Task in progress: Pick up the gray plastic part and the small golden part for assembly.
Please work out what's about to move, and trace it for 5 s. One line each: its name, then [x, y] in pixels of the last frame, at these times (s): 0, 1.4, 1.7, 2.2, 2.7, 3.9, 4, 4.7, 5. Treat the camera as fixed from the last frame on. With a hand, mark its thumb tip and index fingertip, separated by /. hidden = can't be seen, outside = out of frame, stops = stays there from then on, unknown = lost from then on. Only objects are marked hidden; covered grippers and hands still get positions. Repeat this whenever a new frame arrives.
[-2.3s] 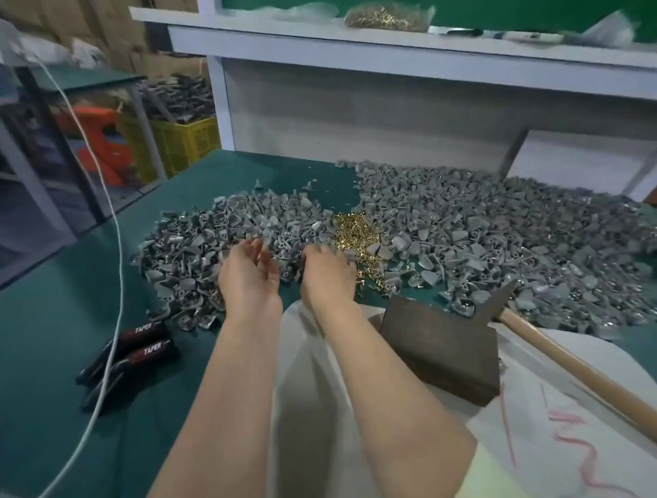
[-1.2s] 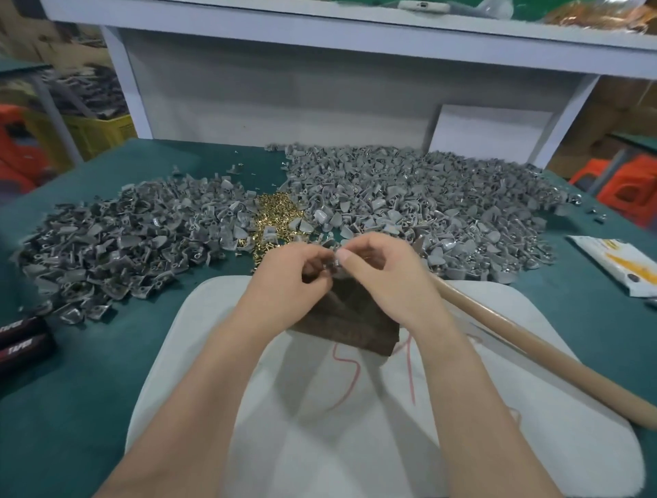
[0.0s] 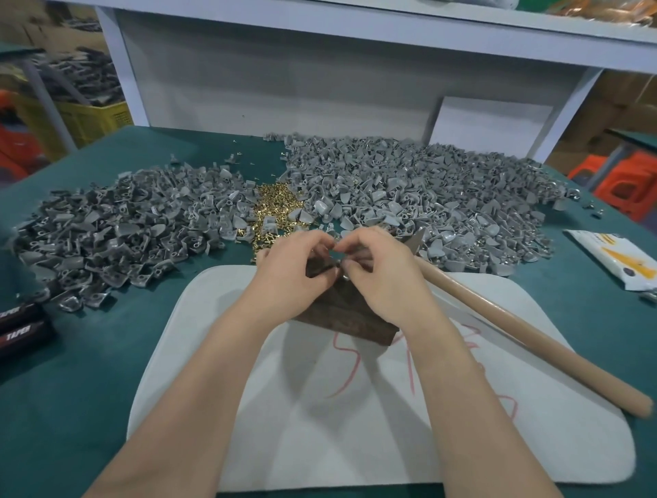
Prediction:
dark metal block: [347, 308] [318, 312] [330, 303] stops
gray plastic part: [338, 267] [208, 218] [206, 220] [216, 218] [287, 223] [331, 264] stops
small golden rivet: hidden hidden hidden hidden [344, 237] [336, 258] stops
left hand: [340, 267]/[343, 253] [206, 220]/[213, 212] [201, 224]/[208, 216] [209, 220]/[211, 215] [286, 219]/[289, 218] [326, 260]/[328, 259] stops
right hand: [347, 259]/[334, 250] [259, 287]/[280, 268] [266, 259]/[279, 250] [283, 255]/[279, 246] [346, 233]/[339, 233] [338, 253]/[333, 251] [337, 253]/[332, 251] [341, 252]/[339, 256] [341, 253]/[338, 256]

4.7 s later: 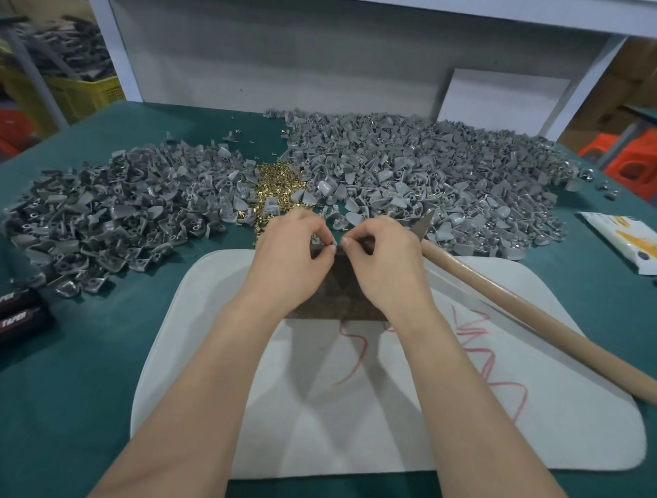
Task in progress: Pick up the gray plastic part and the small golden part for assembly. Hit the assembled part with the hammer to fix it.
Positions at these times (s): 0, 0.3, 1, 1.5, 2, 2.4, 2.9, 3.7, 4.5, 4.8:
wooden-handled hammer: [508, 300] [508, 300] [508, 300] [508, 300] [508, 300] [508, 300] [455, 234] [402, 200] [380, 229] [430, 220]
small golden rivet: [340, 243] [342, 243] [351, 232] [341, 245] [341, 242] [348, 244] [342, 244] stops
right hand: [347, 236]/[345, 240] [347, 236]/[343, 240] [354, 232]/[343, 230] [344, 240]/[343, 244] [340, 235]/[339, 238] [368, 226]/[362, 219] [434, 244]/[446, 246] [390, 210]/[390, 172] [371, 227]/[360, 197] [418, 217]/[420, 220]

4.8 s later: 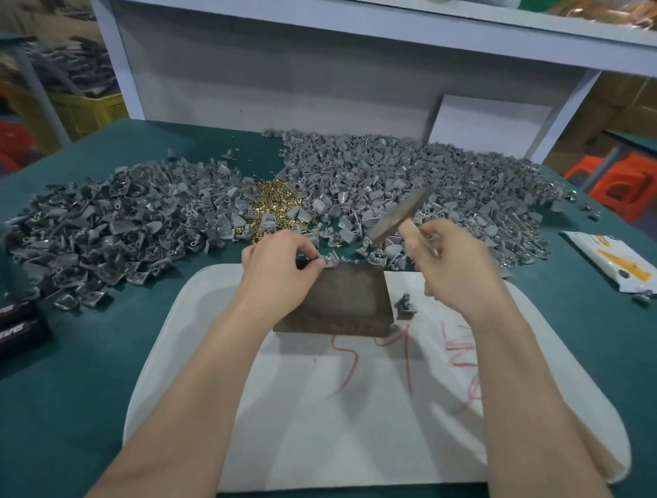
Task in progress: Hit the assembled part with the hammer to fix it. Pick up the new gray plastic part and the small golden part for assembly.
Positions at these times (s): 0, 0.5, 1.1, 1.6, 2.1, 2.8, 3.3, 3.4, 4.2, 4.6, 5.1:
wooden-handled hammer: [416, 239] [487, 350] stops
gray plastic part: [330, 261] [324, 243] hidden hidden hidden hidden hidden hidden hidden hidden hidden
gray plastic part: hidden hidden hidden [298, 200] [334, 235] [223, 186] [326, 236] [336, 256] [337, 267] [338, 244] [336, 245]
small golden rivet: hidden hidden hidden hidden hidden hidden [338, 220] [353, 223] [342, 263] [341, 242] [338, 240]
left hand: [323, 253]/[320, 257] [322, 240]/[328, 241] [159, 215]/[148, 201] [271, 202]/[278, 190] [330, 238]/[331, 234] [219, 189]/[219, 192] [327, 234]/[327, 233] [337, 251]/[335, 252] [336, 265]/[334, 261] [335, 246]/[340, 247] [337, 243]/[340, 242]
right hand: [407, 235]/[410, 237] [327, 237]/[326, 232] [218, 246]/[203, 237] [292, 200]/[294, 184] [339, 236]/[336, 220] [288, 250]/[291, 231] [336, 212]/[332, 217] [353, 224]/[351, 230] [347, 259]/[333, 251] [341, 244]/[341, 227] [339, 240]/[337, 242]

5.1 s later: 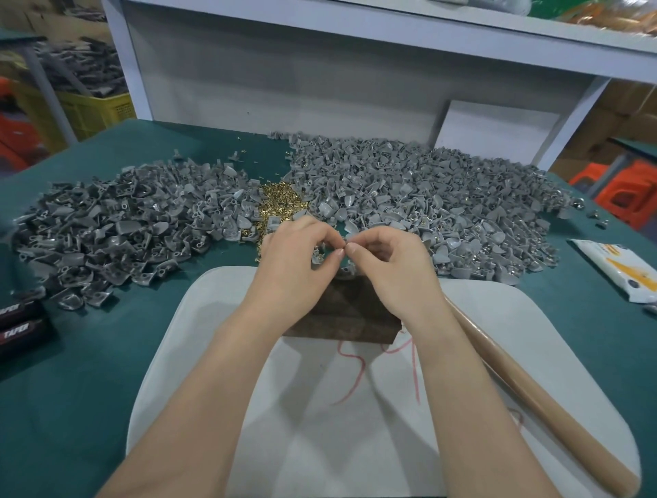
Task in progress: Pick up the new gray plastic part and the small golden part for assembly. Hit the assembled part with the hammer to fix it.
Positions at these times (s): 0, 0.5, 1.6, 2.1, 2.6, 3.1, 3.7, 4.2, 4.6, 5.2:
wooden-handled hammer: [498, 360] [498, 360] [498, 360] [498, 360] [419, 278] [404, 229] [377, 243] [407, 239] [401, 239] [359, 236]
gray plastic part: [344, 249] [343, 273] [342, 273] [341, 273] [344, 270] [335, 264] [333, 265] [332, 262] [339, 268] [342, 272]
small golden rivet: [346, 244] [347, 269] [344, 268] [344, 268] [348, 265] [338, 260] [337, 261] hidden hidden hidden
left hand: [345, 247]/[349, 247] [342, 265]/[342, 266] [340, 266]/[338, 269] [339, 266]/[337, 270] [336, 266]/[335, 270] [328, 262]/[326, 265] [326, 260]/[324, 262] [324, 259]/[325, 262] [332, 264]/[333, 266] [343, 267]/[341, 267]
right hand: [347, 244]/[346, 246] [348, 264]/[345, 265] [347, 259]/[345, 264] [348, 259]/[350, 264] [415, 285]/[431, 311] [395, 237]/[390, 205] [371, 246]/[364, 212] [396, 245]/[396, 236] [394, 254]/[387, 216] [347, 258]/[344, 258]

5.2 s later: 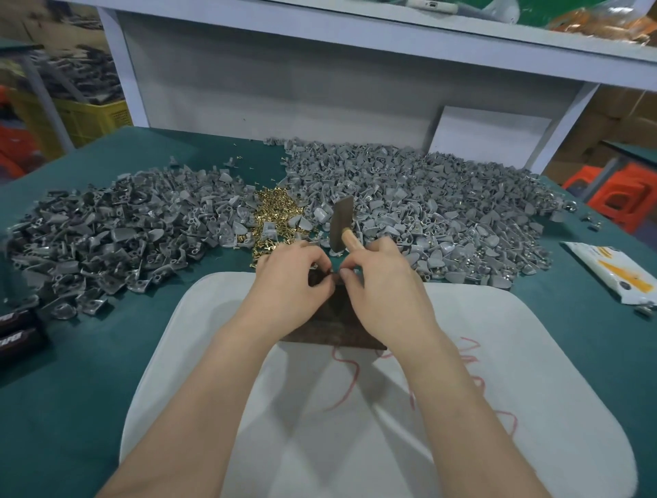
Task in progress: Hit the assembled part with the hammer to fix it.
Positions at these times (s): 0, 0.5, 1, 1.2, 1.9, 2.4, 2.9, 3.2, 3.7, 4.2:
wooden-handled hammer: [351, 241] [352, 240] [390, 250] [389, 249] [380, 257] [380, 253] [364, 264] [361, 262] [371, 258] [373, 244]
gray plastic part: [336, 277] [339, 275] [335, 269] [336, 270] [330, 270] [323, 265] [318, 263] [314, 263] [320, 264] [320, 266]
left hand: [337, 272]/[335, 272] [341, 271]/[337, 275] [333, 264]/[334, 263] [328, 260]/[334, 259] [327, 264]/[325, 263] [318, 266]/[321, 262] [315, 265]/[311, 268] [316, 266]/[326, 251] [318, 266]/[315, 259] [317, 266]/[314, 262]
right hand: [341, 263]/[338, 263] [345, 259]/[341, 258] [386, 255]/[373, 209] [384, 255]/[370, 214] [370, 265]/[361, 240] [368, 263]/[361, 230] [358, 271]/[344, 242] [357, 272]/[343, 241] [362, 267]/[351, 235] [362, 254]/[354, 218]

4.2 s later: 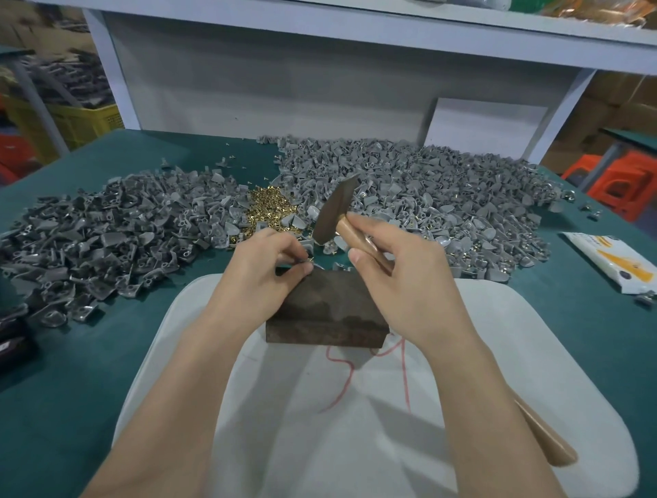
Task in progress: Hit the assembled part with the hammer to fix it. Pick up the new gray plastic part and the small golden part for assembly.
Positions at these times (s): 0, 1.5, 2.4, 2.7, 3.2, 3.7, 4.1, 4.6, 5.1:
wooden-handled hammer: [359, 241] [374, 247] [361, 263] [378, 242] [403, 258] [394, 266] [458, 343] stops
gray plastic part: [312, 265] [324, 271] [321, 275] [325, 273] [320, 277] [263, 213] [253, 209] [264, 214] [282, 228]
left hand: [309, 265]/[306, 261] [322, 271]/[319, 269] [322, 270]/[320, 269] [325, 269]/[320, 269] [320, 276]/[319, 258] [258, 214]/[255, 218] [250, 210]/[245, 216] [259, 215]/[257, 218] [285, 227]/[280, 232]
right hand: [352, 252]/[343, 215] [369, 256]/[356, 224] [359, 269]/[344, 239] [375, 250]/[367, 218] [400, 253]/[408, 280] [390, 265]/[397, 269] [301, 246]/[296, 241] [304, 257]/[299, 248] [312, 240]/[308, 241]

